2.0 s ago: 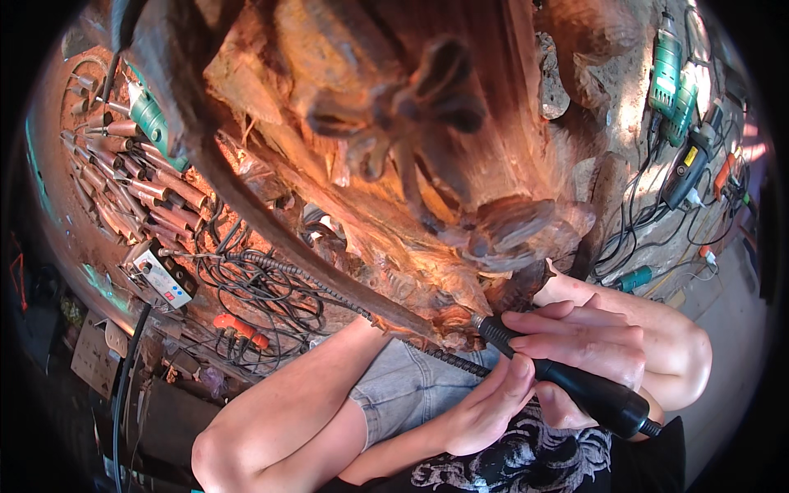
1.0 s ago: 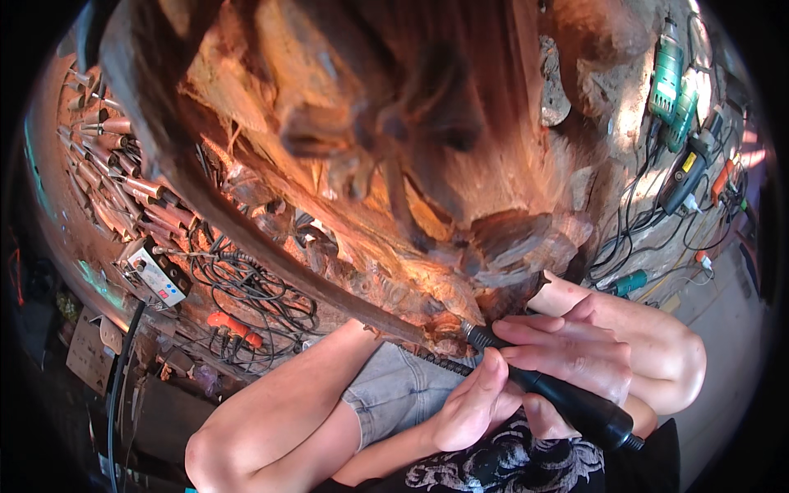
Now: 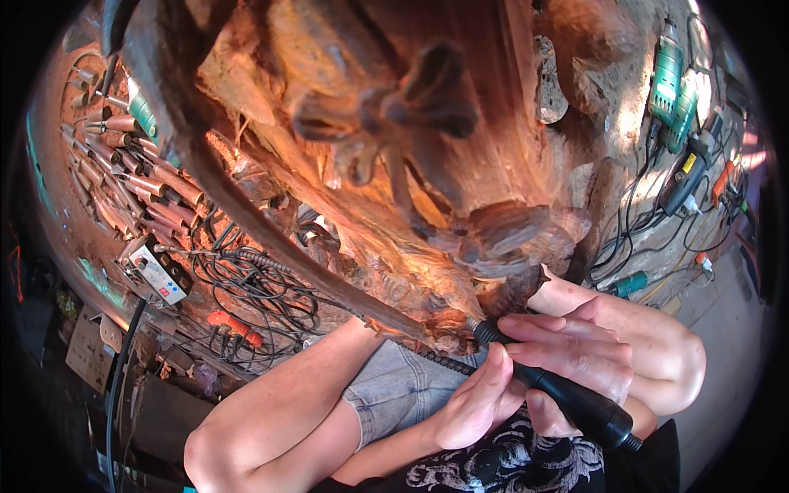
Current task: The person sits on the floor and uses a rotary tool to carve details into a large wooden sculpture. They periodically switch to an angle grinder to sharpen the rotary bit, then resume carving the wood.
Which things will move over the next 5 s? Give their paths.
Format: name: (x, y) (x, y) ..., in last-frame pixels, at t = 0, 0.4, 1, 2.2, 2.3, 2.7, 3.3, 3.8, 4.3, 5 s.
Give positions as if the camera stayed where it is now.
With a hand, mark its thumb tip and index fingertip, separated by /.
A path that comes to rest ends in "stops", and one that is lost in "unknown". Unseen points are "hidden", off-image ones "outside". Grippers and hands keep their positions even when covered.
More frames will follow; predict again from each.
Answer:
black rotary carving handpiece: (552, 386) (554, 386) (536, 387) (545, 384) (546, 384) (542, 387) (541, 382) (549, 383) stops
right hand: (533, 388)/(531, 337) (534, 376)/(523, 350) (508, 395)/(508, 337) (516, 390)/(531, 331) (515, 383)/(533, 327) (515, 380)/(517, 339) (506, 374)/(536, 327) (508, 392)/(539, 338) (522, 373)/(529, 338) (512, 389)/(520, 350)

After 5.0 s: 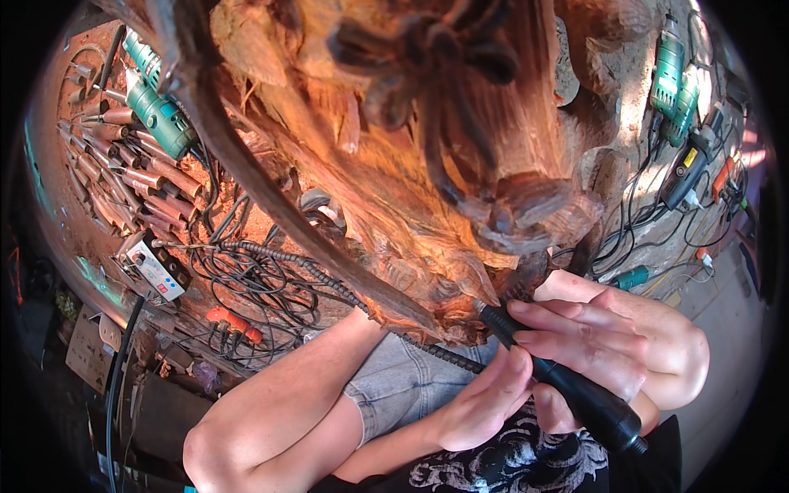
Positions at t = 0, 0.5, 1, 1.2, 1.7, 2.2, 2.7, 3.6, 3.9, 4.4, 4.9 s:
black rotary carving handpiece: (561, 376) (550, 370) (544, 369) (543, 369) (541, 366) (544, 373) (544, 369) (549, 376) (551, 377) (557, 380) (547, 372)
left hand: (512, 343)/(556, 317) (505, 338)/(553, 309) (493, 337)/(549, 297) stops
right hand: (523, 381)/(529, 340) (502, 377)/(539, 312) (489, 369)/(535, 308) (481, 385)/(524, 309) (500, 384)/(519, 310) (504, 383)/(530, 319) (506, 380)/(533, 323) (512, 390)/(527, 324) (524, 399)/(521, 326) (533, 395)/(531, 327) (525, 392)/(525, 330)

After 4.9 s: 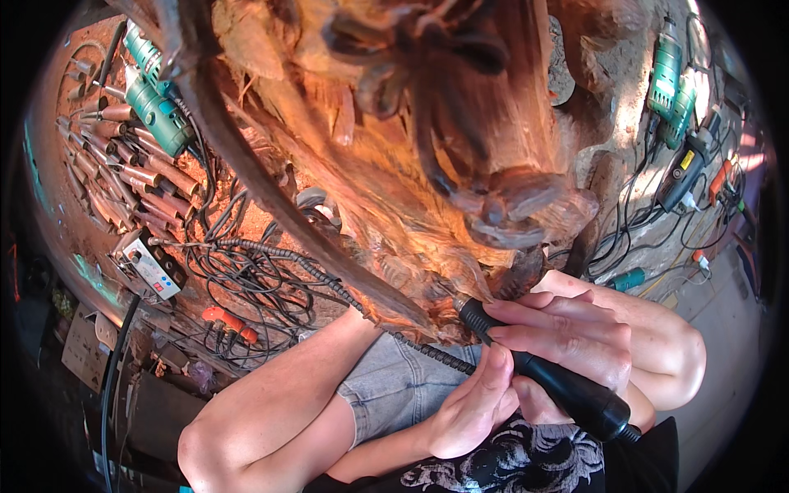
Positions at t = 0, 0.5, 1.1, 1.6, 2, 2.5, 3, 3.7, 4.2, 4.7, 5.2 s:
black rotary carving handpiece: (546, 372) (575, 400) (590, 392) (615, 345) (595, 395) outside hidden hidden hidden (523, 385) (518, 375)
grey and teal angle grinder: hidden hidden hidden hidden hidden hidden (550, 345) (550, 345) (550, 345) (550, 345) (540, 323)
right hand: (524, 393)/(524, 330) (561, 451)/(577, 390) (609, 405)/(590, 359) (637, 354)/(636, 296) (617, 416)/(627, 355) outside unknown

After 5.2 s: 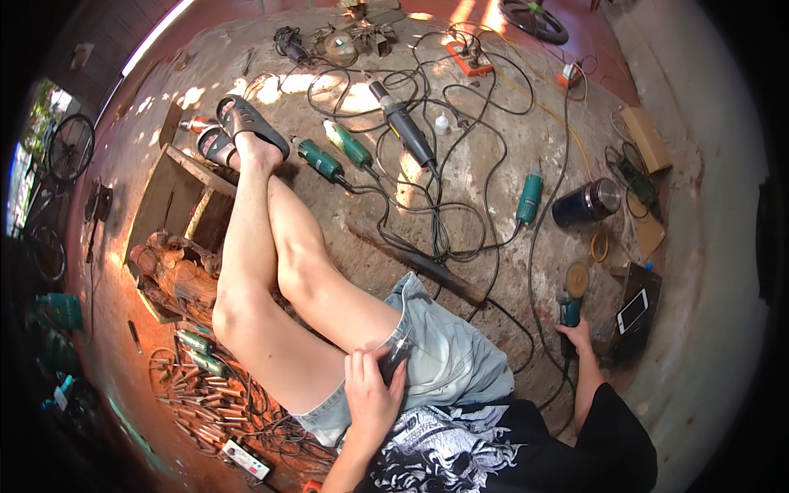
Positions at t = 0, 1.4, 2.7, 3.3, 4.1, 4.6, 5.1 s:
black rotary carving handpiece: (391, 361) (396, 381) (405, 372) stops
grey and teal angle grinder: (571, 308) (513, 284) (519, 303) (523, 306) (514, 326) (512, 329) (503, 333)
left hand: (402, 363)/(384, 351) (504, 322)/(502, 298) (414, 350)/(411, 344) (414, 345)/(412, 338) (415, 356)/(415, 338) stops
right hand: (559, 327)/(569, 319) (498, 353)/(506, 307) (506, 360)/(511, 315) (529, 355)/(540, 291) (544, 363)/(532, 306) (540, 363)/(529, 305) (533, 370)/(521, 307)

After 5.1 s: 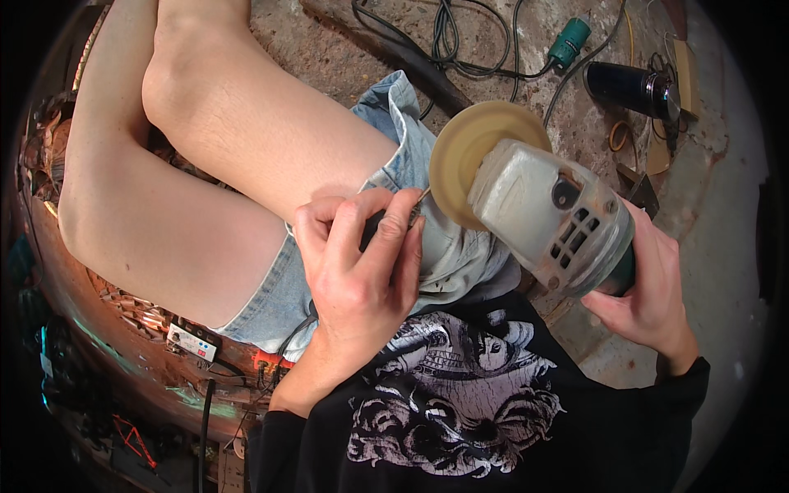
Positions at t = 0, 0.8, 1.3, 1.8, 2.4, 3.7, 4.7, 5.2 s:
black rotary carving handpiece: (374, 232) (374, 230) (374, 232) (371, 233) (373, 232) (387, 240) (386, 240) (373, 234)
grey and teal angle grinder: (561, 219) (559, 220) (574, 214) (560, 218) (557, 235) (592, 195) (575, 209) (560, 225)
right hand: (580, 288)/(601, 190) (578, 285)/(593, 198) (581, 294)/(599, 200) (570, 290)/(565, 202) (580, 294)/(600, 202) (589, 282)/(606, 174) (589, 285)/(609, 195) (585, 288)/(606, 197)

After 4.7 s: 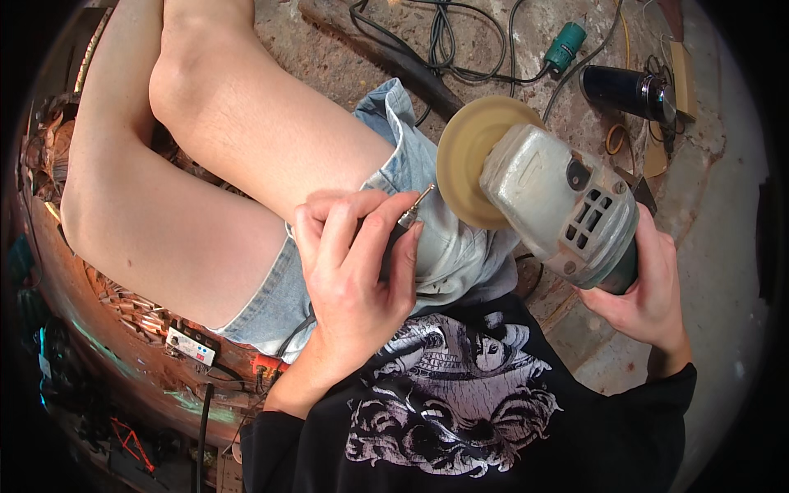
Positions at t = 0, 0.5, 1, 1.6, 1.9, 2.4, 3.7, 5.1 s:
grey and teal angle grinder: (568, 210) (553, 225) (564, 215) (571, 206) (551, 219) (574, 192) (553, 225) (565, 209)
right hand: (584, 284)/(601, 195) (580, 288)/(598, 197) (572, 294)/(592, 196) (572, 286)/(583, 188) (575, 285)/(592, 196) (577, 274)/(584, 176) (575, 286)/(598, 192) (573, 292)/(587, 196)

